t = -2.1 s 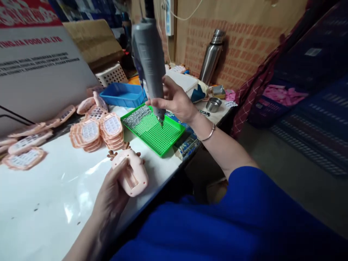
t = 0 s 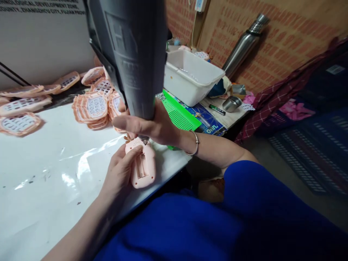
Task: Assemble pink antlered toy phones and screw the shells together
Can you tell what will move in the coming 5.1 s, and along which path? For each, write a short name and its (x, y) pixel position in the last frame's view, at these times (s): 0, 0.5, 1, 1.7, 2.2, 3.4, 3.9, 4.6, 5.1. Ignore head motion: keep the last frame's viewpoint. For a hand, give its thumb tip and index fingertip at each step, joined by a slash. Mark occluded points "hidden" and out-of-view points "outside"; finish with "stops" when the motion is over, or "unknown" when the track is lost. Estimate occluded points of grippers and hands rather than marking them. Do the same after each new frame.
pink antlered toy phone: (141, 162) (146, 161) (147, 161) (146, 161) (147, 165) (131, 147) (128, 147) (132, 148) (132, 148)
grey electric screwdriver: (135, 58) (173, 50) (169, 55) (137, 56) hidden (173, 47) (174, 45) (176, 41) (172, 55)
left hand: (147, 144)/(142, 142) (150, 148)/(144, 142) (152, 148)/(144, 142) (150, 148)/(146, 141) (153, 151)/(149, 146) (139, 149)/(133, 140) (135, 145)/(132, 134) (135, 149)/(135, 138) (134, 148)/(133, 137)
right hand: (97, 126)/(121, 118) (144, 71)/(151, 70) (146, 71)/(151, 73) (84, 120)/(128, 126) unknown

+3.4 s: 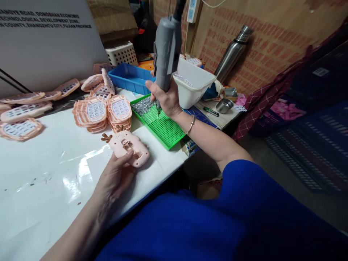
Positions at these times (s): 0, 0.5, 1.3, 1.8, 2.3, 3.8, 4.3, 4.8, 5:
pink antlered toy phone: (129, 148) (126, 148) (130, 149) (131, 149) (130, 148) (126, 154) (128, 154) (106, 173) (97, 183)
grey electric screwdriver: (166, 57) (166, 55) (167, 52) (166, 62) (168, 62) (143, 85) (135, 89) (184, 58) (184, 58)
left hand: (137, 149)/(131, 141) (133, 146)/(130, 136) (133, 149)/(133, 139) (132, 149)/(132, 138) (132, 149)/(131, 139) (138, 154)/(130, 130) (139, 150)/(132, 141) (106, 183)/(98, 171) (101, 187)/(92, 178)

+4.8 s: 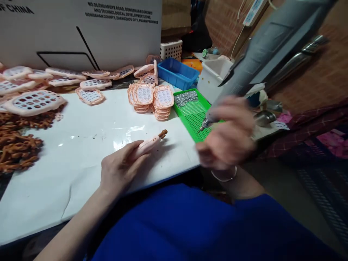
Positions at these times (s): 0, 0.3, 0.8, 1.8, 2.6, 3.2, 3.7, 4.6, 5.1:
pink antlered toy phone: (148, 146) (143, 152) (136, 149) hidden hidden hidden hidden hidden hidden
pink phone back shell: hidden hidden hidden hidden hidden hidden (80, 122) (134, 161) (132, 157)
green circuit board with wired speaker: hidden hidden hidden hidden hidden hidden (135, 139) (152, 140) (161, 141)
left hand: (147, 154)/(142, 143) (145, 156)/(140, 146) (136, 147)/(136, 138) unknown

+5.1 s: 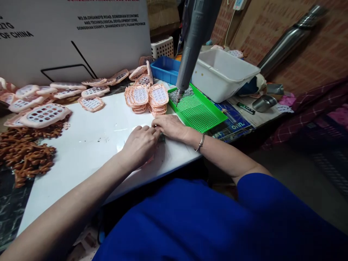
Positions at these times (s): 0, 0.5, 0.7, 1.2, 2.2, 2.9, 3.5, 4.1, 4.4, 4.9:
pink phone back shell: (148, 158) (148, 158) (148, 158) (148, 158) (148, 158) (148, 158) (137, 147) (138, 146) stops
green circuit board with wired speaker: (161, 138) (110, 144) (105, 155) (108, 167) (130, 141) (145, 129) (153, 139) (151, 142) (152, 134) (156, 139)
left hand: (152, 141)/(155, 137) (114, 149)/(106, 146) (111, 160)/(101, 155) (106, 167)/(102, 166) (134, 145)/(107, 119) (151, 144)/(147, 143) (144, 152)/(143, 155) (136, 152)/(141, 155) (142, 147)/(142, 151) (144, 150)/(145, 153)
right hand: (155, 127)/(153, 128) (148, 136)/(146, 138) (146, 145)/(144, 147) (146, 144)/(147, 147) (132, 152)/(115, 134) (139, 126)/(146, 127) (147, 136)/(154, 139) (146, 140)/(154, 143) (145, 129)/(153, 132) (153, 139)/(159, 137)

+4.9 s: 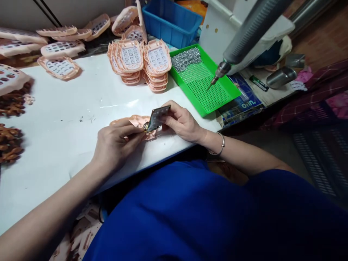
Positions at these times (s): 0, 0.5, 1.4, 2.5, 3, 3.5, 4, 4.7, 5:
pink phone back shell: (135, 125) (132, 126) (132, 126) (139, 127) (140, 129) (140, 129) (141, 130) (140, 130) (134, 132)
green circuit board with wired speaker: (158, 118) (156, 111) (156, 115) (152, 115) (140, 114) (140, 114) (139, 114) (136, 116) (137, 118)
left hand: (142, 132)/(144, 135) (143, 135)/(143, 140) (140, 134)/(140, 140) (143, 131)/(143, 133) (145, 132)/(143, 133) (144, 132)/(142, 134) (145, 132)/(142, 133) (141, 132)/(124, 129) (132, 133)/(115, 127)
right hand: (155, 118)/(161, 116) (149, 106)/(159, 109) (149, 111)/(163, 115) (150, 114)/(156, 113) (144, 114)/(138, 107) (142, 111)/(135, 107) (143, 112)/(135, 106) (140, 115)/(133, 110) (136, 115)/(134, 113)

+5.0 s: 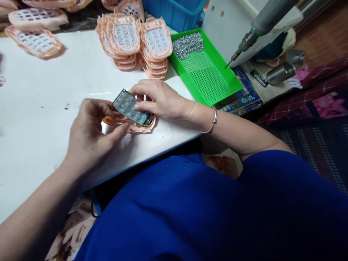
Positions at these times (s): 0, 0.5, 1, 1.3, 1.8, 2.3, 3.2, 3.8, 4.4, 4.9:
grey electric screwdriver: (271, 16) (271, 16) (271, 16) (271, 16) (271, 16) (271, 16) outside outside outside hidden
pink phone back shell: (129, 123) (127, 122) (130, 127) (132, 128) (138, 132) (137, 133) (154, 127) (177, 118) (182, 114) (179, 115)
green circuit board with wired speaker: (133, 108) (129, 113) (133, 120) (134, 123) (140, 127) (137, 129) (150, 126) (174, 117) (180, 112) (178, 113)
left hand: (127, 124)/(108, 116) (121, 131)/(111, 100) (127, 135)/(117, 114) (131, 137)/(116, 115) (139, 140)/(119, 118) (136, 141)/(117, 118) (139, 142)/(155, 128) (171, 130)/(178, 125) (174, 129)/(189, 115) (175, 126)/(182, 121)
right hand: (132, 105)/(129, 102) (124, 105)/(125, 107) (129, 114)/(112, 110) (126, 115)/(117, 116) (136, 121)/(124, 122) (130, 123)/(123, 119) outside outside outside unknown

